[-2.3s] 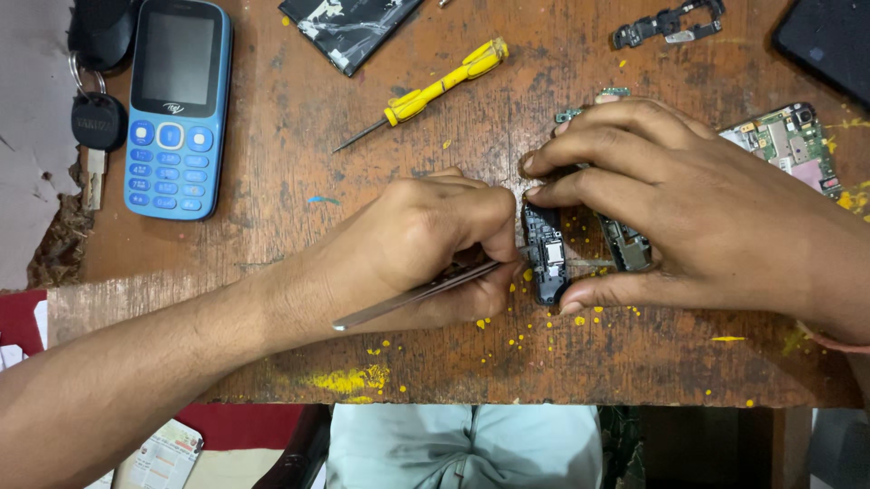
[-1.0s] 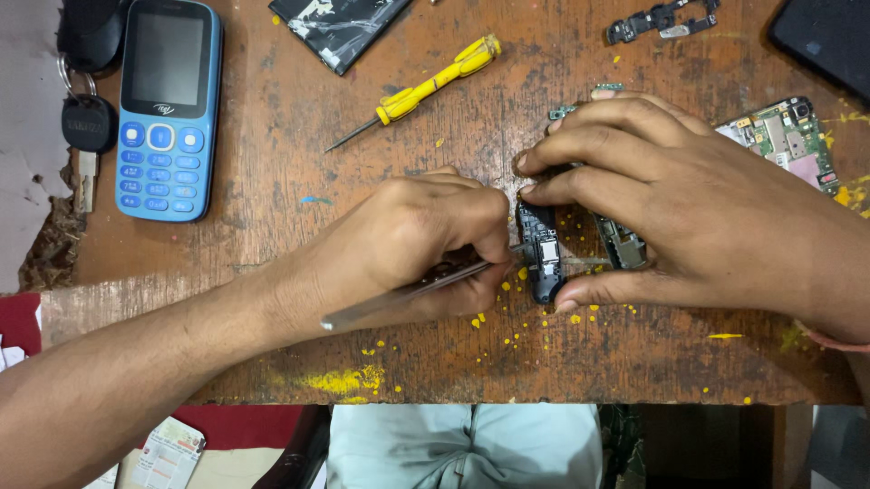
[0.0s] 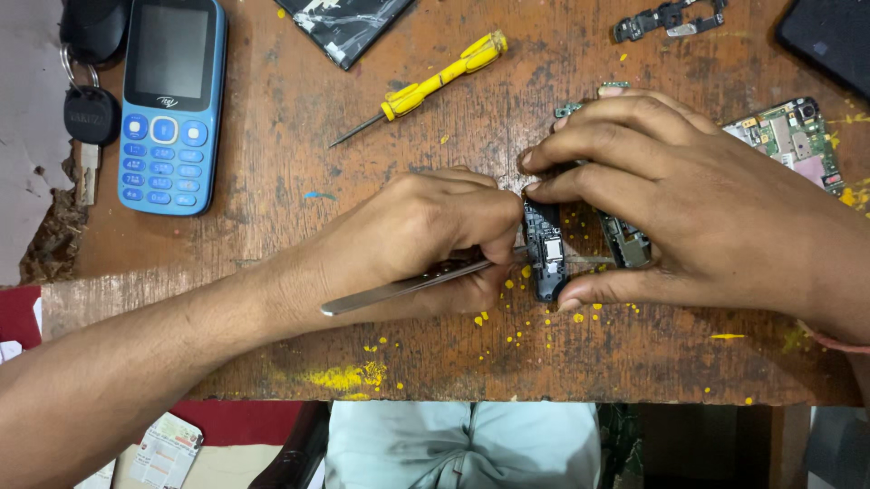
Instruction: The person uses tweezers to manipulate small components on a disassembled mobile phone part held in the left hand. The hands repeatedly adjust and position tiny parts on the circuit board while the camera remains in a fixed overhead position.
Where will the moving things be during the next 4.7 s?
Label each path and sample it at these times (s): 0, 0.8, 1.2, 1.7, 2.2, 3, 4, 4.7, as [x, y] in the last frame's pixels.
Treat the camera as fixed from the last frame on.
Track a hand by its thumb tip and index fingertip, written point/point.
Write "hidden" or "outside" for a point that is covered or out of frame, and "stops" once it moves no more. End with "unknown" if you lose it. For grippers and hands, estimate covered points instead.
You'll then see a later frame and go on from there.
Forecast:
metal tweezers: [424, 280] [423, 285] [430, 287] [423, 273] [427, 282] [447, 296] [453, 294] [455, 289]
left hand: [493, 289]/[479, 264] [489, 292]/[478, 265] [493, 291]/[484, 261] [494, 286]/[479, 260] [496, 293]/[483, 260] [516, 294]/[492, 265] [531, 284]/[510, 266] [525, 282]/[507, 267]
right hand: [572, 312]/[548, 192] [574, 311]/[548, 191] [573, 312]/[550, 191] [572, 310]/[549, 192] [574, 310]/[552, 194] [573, 306]/[598, 183] [584, 286]/[576, 216] [583, 286]/[575, 216]

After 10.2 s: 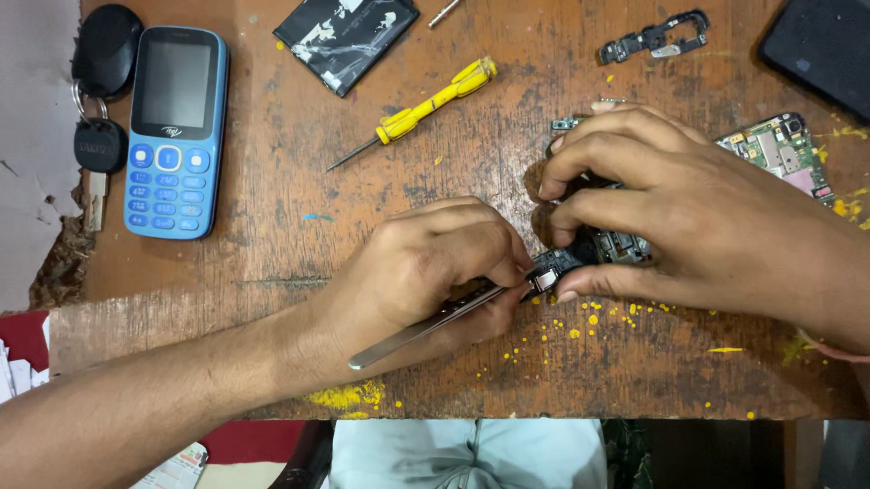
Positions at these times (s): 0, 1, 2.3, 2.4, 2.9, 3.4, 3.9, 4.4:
metal tweezers: [447, 316] [446, 326] [426, 322] [441, 331] [452, 306] stops
small black phone part with circuit board: [548, 272] [542, 268] [541, 270] [539, 269] [530, 266] [532, 271] stops
left hand: [508, 313]/[495, 294] [515, 307]/[497, 289] [531, 280]/[503, 248] [530, 322]/[515, 240] [502, 305]/[461, 268] [497, 308]/[477, 268] [493, 309]/[474, 274] [491, 311]/[485, 269]
right hand: [579, 305]/[574, 239] [585, 273]/[569, 238] [590, 271]/[550, 238] [597, 271]/[548, 240] [591, 272]/[556, 244] [602, 265]/[552, 228] [575, 269]/[566, 231] [576, 207]/[583, 178]

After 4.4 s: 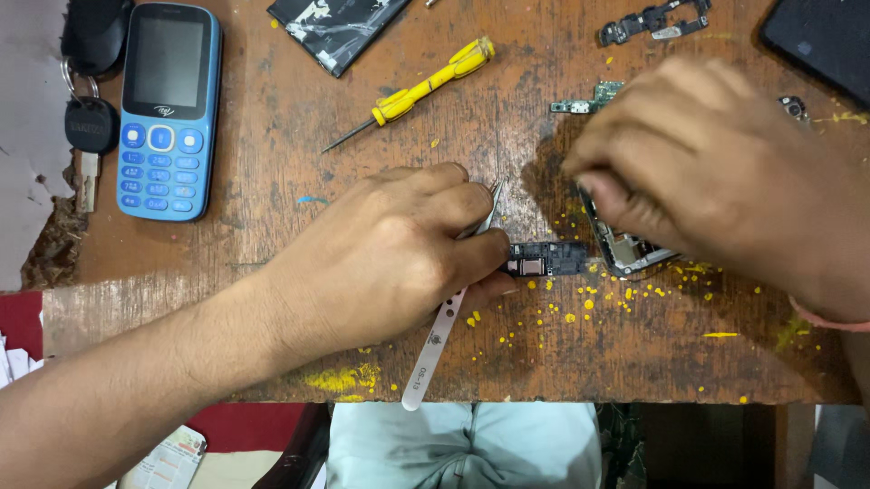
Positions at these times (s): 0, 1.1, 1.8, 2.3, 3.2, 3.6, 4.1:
metal tweezers: [450, 299] [450, 306] [451, 303] [451, 304] [453, 309] [447, 307] [425, 313]
left hand: [491, 298]/[486, 256] [494, 302]/[479, 261] [492, 303]/[484, 258] [490, 301]/[490, 258] [499, 306]/[481, 262] [495, 308]/[480, 258] [482, 304]/[479, 276]
right hand: [581, 194]/[589, 163] [562, 268]/[548, 236] [554, 267]/[552, 232] [561, 273]/[548, 235] [564, 263]/[549, 228] [597, 305]/[563, 231] [598, 304]/[566, 228]

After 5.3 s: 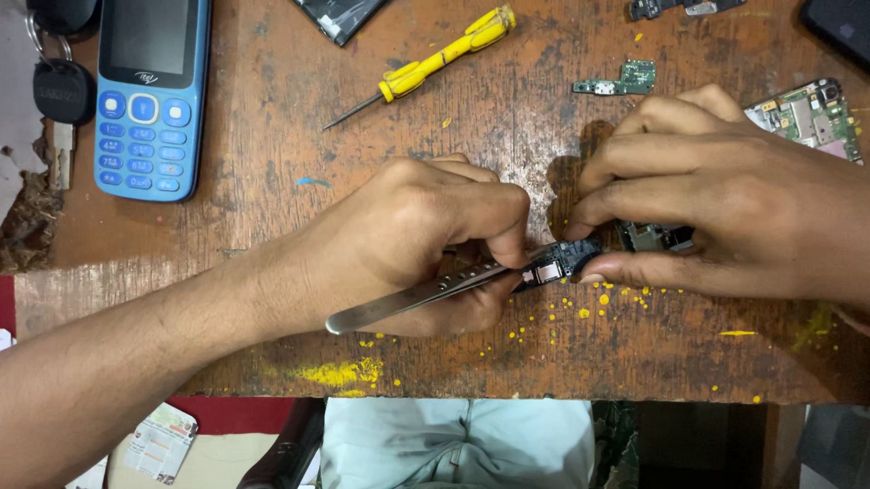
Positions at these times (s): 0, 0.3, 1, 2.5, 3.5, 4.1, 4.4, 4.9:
metal tweezers: [440, 288] [436, 285] [417, 251] [442, 285] [442, 286] [442, 313] [450, 312] [446, 297]
left hand: [498, 289]/[487, 269] [483, 289]/[473, 275] [502, 257]/[481, 239] [491, 288]/[488, 265] [494, 290]/[488, 274] [498, 304]/[485, 280] [507, 303]/[494, 279] [507, 295]/[488, 275]
right hand: [610, 285]/[592, 238] [606, 288]/[587, 239] [560, 246]/[567, 211] [603, 302]/[579, 236] [595, 297]/[581, 239] [602, 288]/[582, 227] [603, 289]/[588, 230] [597, 295]/[591, 228]

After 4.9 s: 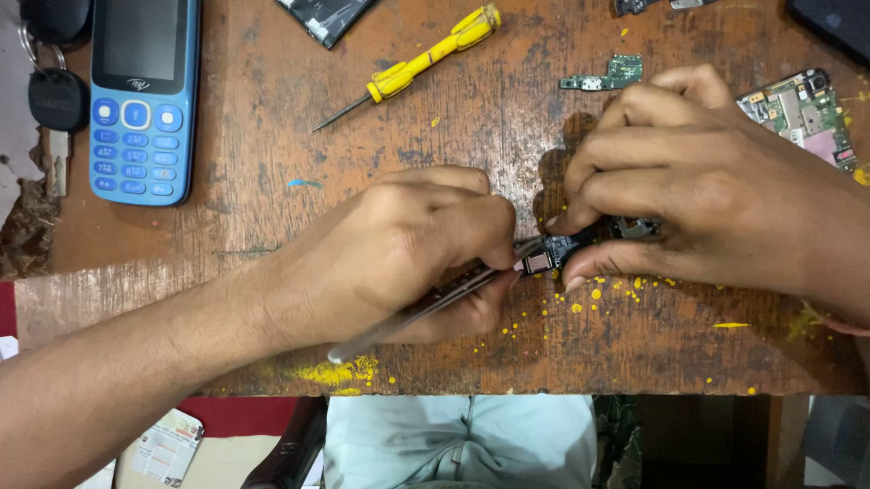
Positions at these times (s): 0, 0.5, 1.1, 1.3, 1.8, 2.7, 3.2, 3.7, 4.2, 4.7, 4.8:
metal tweezers: [440, 299] [436, 289] [441, 305] [443, 306] [441, 303] [442, 307] [440, 304] [440, 300] [460, 341] [427, 294] [437, 270]
left hand: [502, 295]/[482, 275] [497, 295]/[480, 271] [499, 301]/[488, 279] [496, 298]/[486, 277] [497, 304]/[483, 271] [501, 298]/[485, 277] [513, 290]/[479, 271] [507, 305]/[479, 275] [488, 326]/[480, 296] [498, 261]/[476, 248] [484, 255]/[463, 223]

